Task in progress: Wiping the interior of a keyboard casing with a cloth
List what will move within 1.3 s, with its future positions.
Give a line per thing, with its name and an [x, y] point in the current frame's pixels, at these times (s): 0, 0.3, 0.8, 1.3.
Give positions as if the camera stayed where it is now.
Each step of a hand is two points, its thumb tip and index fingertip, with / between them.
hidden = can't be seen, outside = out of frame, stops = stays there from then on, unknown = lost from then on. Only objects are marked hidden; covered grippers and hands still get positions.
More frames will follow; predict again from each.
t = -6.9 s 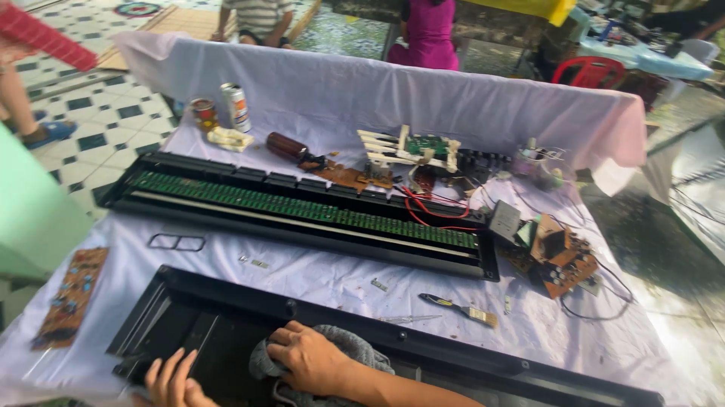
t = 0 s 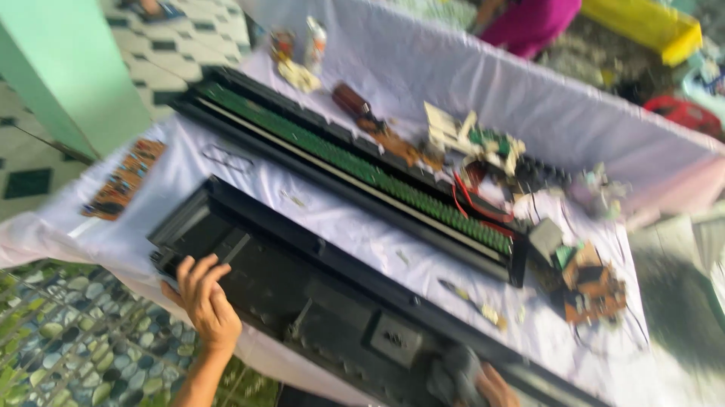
black plastic keyboard casing shell: [362, 314] [364, 323] [365, 330] [363, 329]
left hand: [213, 286]/[232, 273] [219, 294]/[233, 282] [225, 296]/[235, 276] [229, 296]/[237, 278]

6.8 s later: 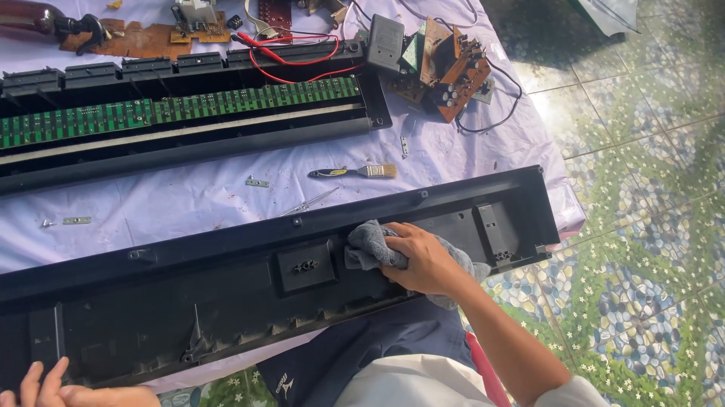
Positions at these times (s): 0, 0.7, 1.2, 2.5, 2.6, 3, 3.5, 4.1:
black plastic keyboard casing shell: [266, 277] [268, 277] [255, 278] [255, 275] [253, 278] [258, 277] [253, 283] [245, 300]
gray cloth: [385, 251] [379, 245] [316, 279] [282, 247] [255, 282] [209, 282] [170, 299] [93, 335]
left hand: [58, 388]/[60, 356] outside/[67, 370] [40, 406]/[62, 368] [44, 402]/[63, 364] [43, 405]/[61, 365] [42, 405]/[60, 367] [38, 402]/[53, 366] [43, 401]/outside
right hand: [383, 268]/[395, 257] [384, 254]/[379, 241] [305, 312]/[287, 308] [287, 265]/[289, 248] [282, 293]/[283, 279] [206, 312]/[175, 299] [117, 344]/[111, 346] [71, 365]/[32, 363]

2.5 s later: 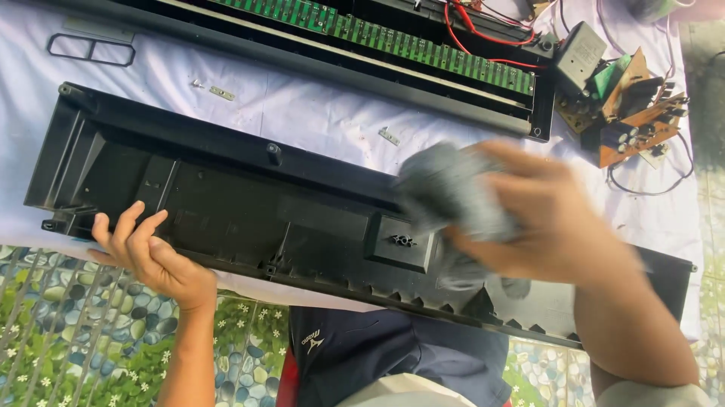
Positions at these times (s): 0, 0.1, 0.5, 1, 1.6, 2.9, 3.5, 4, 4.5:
black plastic keyboard casing shell: [357, 224] [354, 226] [360, 228] [354, 231] [344, 243] [334, 282] [365, 314] [374, 286] [364, 262]
gray cloth: [453, 209] [371, 232] [319, 209] [271, 207] [192, 206] [165, 318] outside [264, 180] [198, 169]
left hand: [146, 243]/[167, 217] [145, 246]/[166, 218] [145, 245]/[165, 219] [141, 241]/[160, 215] [135, 242]/[85, 223] [153, 286]/[100, 285] [158, 289]/[110, 288] [234, 281]/[224, 246] [271, 274]/[285, 264]
right hand: [451, 230]/[459, 214] [391, 255]/[402, 242] [302, 236]/[287, 210] [213, 225]/[208, 223] [163, 223]/[137, 203] [179, 349]/[198, 291] outside [275, 191]/[283, 157] [186, 164]/[189, 130]

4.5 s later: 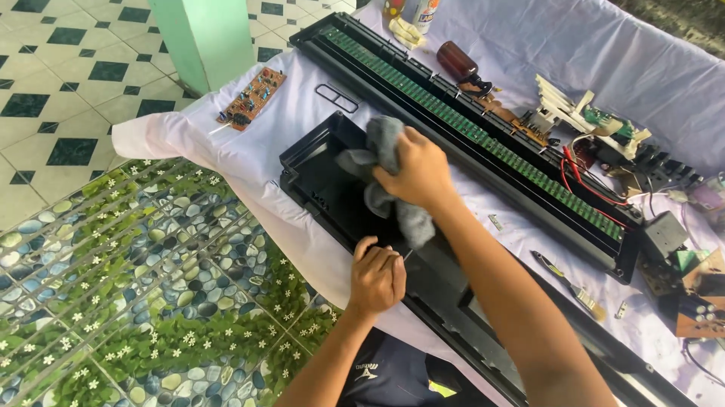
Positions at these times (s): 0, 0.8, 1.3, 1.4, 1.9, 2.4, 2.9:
black plastic keyboard casing shell: [470, 283] [479, 269] [485, 279] [484, 282] [486, 288] [493, 292] [504, 302]
gray cloth: [383, 175] [353, 186] [356, 205] [351, 215] [384, 235] [464, 254] [472, 296]
left hand: [401, 257]/[402, 263] [406, 267]/[408, 275] [405, 268]/[407, 279] [402, 267]/[406, 276] [404, 277]/[414, 276] [401, 270]/[405, 254] [405, 268]/[415, 264]
right hand: [378, 169]/[395, 151] [347, 179]/[362, 170] [344, 225]/[356, 216] [345, 222]/[365, 212] [375, 242]/[392, 241] [468, 252]/[490, 248] [450, 314]/[466, 308]

